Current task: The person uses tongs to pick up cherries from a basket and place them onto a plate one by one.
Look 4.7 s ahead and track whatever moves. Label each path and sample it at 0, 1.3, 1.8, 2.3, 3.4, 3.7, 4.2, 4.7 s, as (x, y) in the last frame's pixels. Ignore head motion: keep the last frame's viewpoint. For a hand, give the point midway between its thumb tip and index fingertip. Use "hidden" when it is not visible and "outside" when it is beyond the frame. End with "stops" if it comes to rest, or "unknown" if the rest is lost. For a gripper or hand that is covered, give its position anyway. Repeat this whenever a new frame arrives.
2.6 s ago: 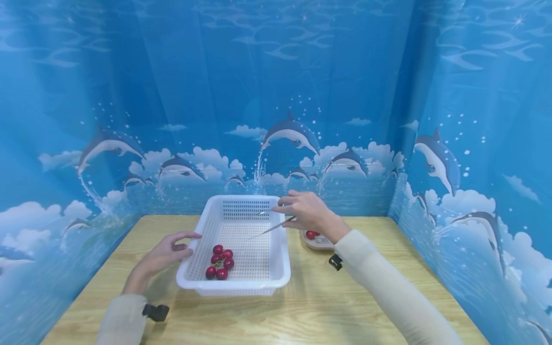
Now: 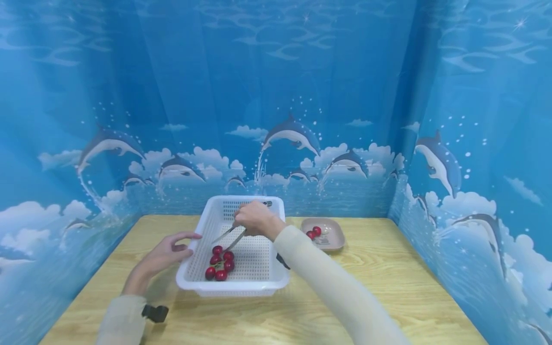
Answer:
metal tongs: (237, 229) (234, 229) (233, 229) (231, 229) (241, 225) (244, 223) (247, 222) (252, 219)
dark red cherry: (217, 251) (216, 251) (215, 251) (215, 251) (218, 246) (219, 244) (223, 243) (228, 238)
right hand: (238, 233) (236, 233) (235, 233) (233, 232) (239, 230) (240, 230) (244, 228) (250, 225)

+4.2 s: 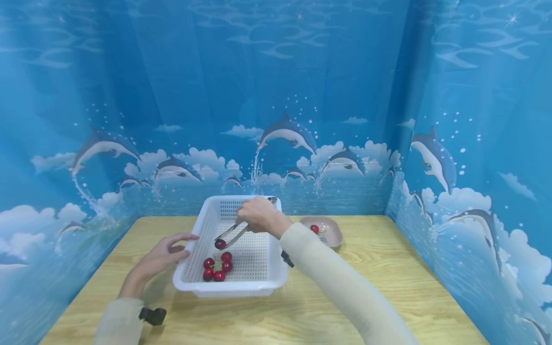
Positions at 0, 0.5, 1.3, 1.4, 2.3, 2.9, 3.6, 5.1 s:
metal tongs: (244, 222) (248, 218) (261, 214) (263, 213) (290, 207) (308, 204) (327, 207) (350, 217)
dark red cherry: (220, 243) (224, 239) (234, 231) (236, 230) (260, 222) (276, 215) (294, 218) (321, 225)
right hand: (241, 228) (246, 225) (260, 219) (263, 218) (288, 212) (306, 208) (323, 212) (347, 220)

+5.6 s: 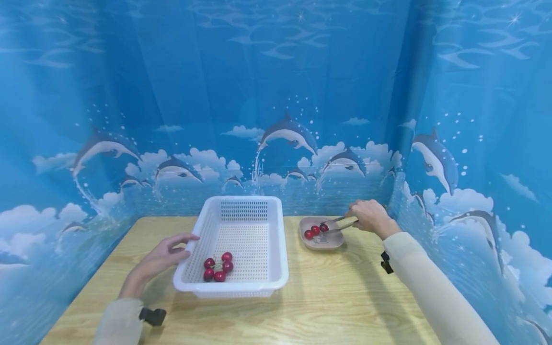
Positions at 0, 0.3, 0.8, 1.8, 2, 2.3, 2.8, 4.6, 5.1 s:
metal tongs: (352, 218) (353, 219) (352, 220) (337, 209) (332, 209) (318, 210) (294, 218) (248, 230) (245, 234)
right hand: (348, 223) (348, 224) (349, 224) (327, 212) (322, 212) (308, 213) (284, 221) (249, 235) (245, 238)

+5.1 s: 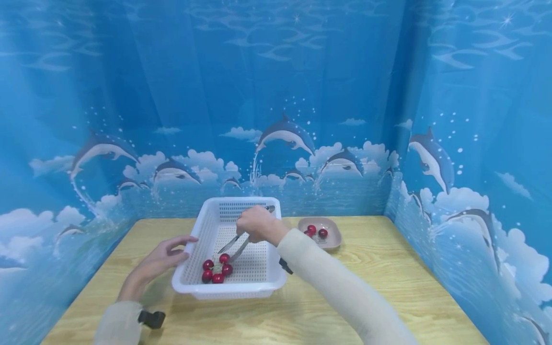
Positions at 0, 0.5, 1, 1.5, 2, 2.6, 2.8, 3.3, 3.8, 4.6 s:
metal tongs: (243, 235) (241, 237) (244, 234) (247, 230) (254, 226) (267, 224) (271, 223) (285, 219) (300, 213) (329, 213)
red cherry: (224, 259) (224, 259) (223, 256) (223, 252) (227, 246) (237, 239) (242, 238) (252, 231) (266, 220) (291, 217)
right hand: (244, 239) (244, 239) (243, 238) (245, 236) (251, 232) (264, 227) (269, 227) (283, 222) (299, 215) (325, 216)

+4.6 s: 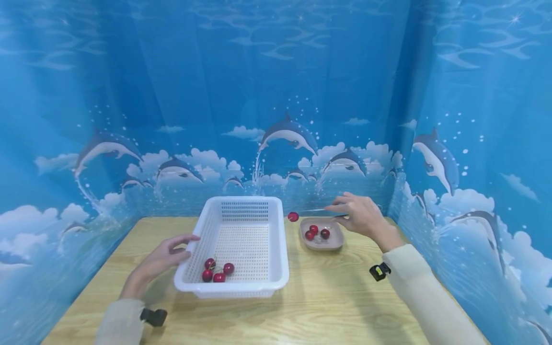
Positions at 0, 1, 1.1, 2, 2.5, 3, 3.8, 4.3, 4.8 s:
metal tongs: (331, 214) (355, 223) (355, 224) (355, 232) (355, 233) (347, 226) (316, 220) (305, 217) (294, 215)
red cherry: (293, 217) (319, 224) (320, 225) (321, 234) (321, 240) stops
right hand: (327, 217) (351, 226) (353, 227) (350, 235) (351, 235) (342, 228) (316, 222) (295, 220) (280, 220)

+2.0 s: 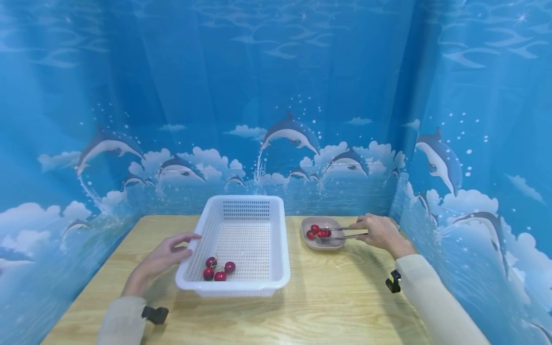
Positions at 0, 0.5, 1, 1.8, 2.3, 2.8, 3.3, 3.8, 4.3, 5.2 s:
metal tongs: (357, 232) (357, 233) (349, 226) (318, 220) (306, 217) (296, 214) (289, 216) (271, 221) (259, 226) (247, 232)
right hand: (352, 235) (353, 235) (343, 228) (317, 222) (296, 219) (282, 219) (274, 221) (261, 225) (253, 232) (247, 239)

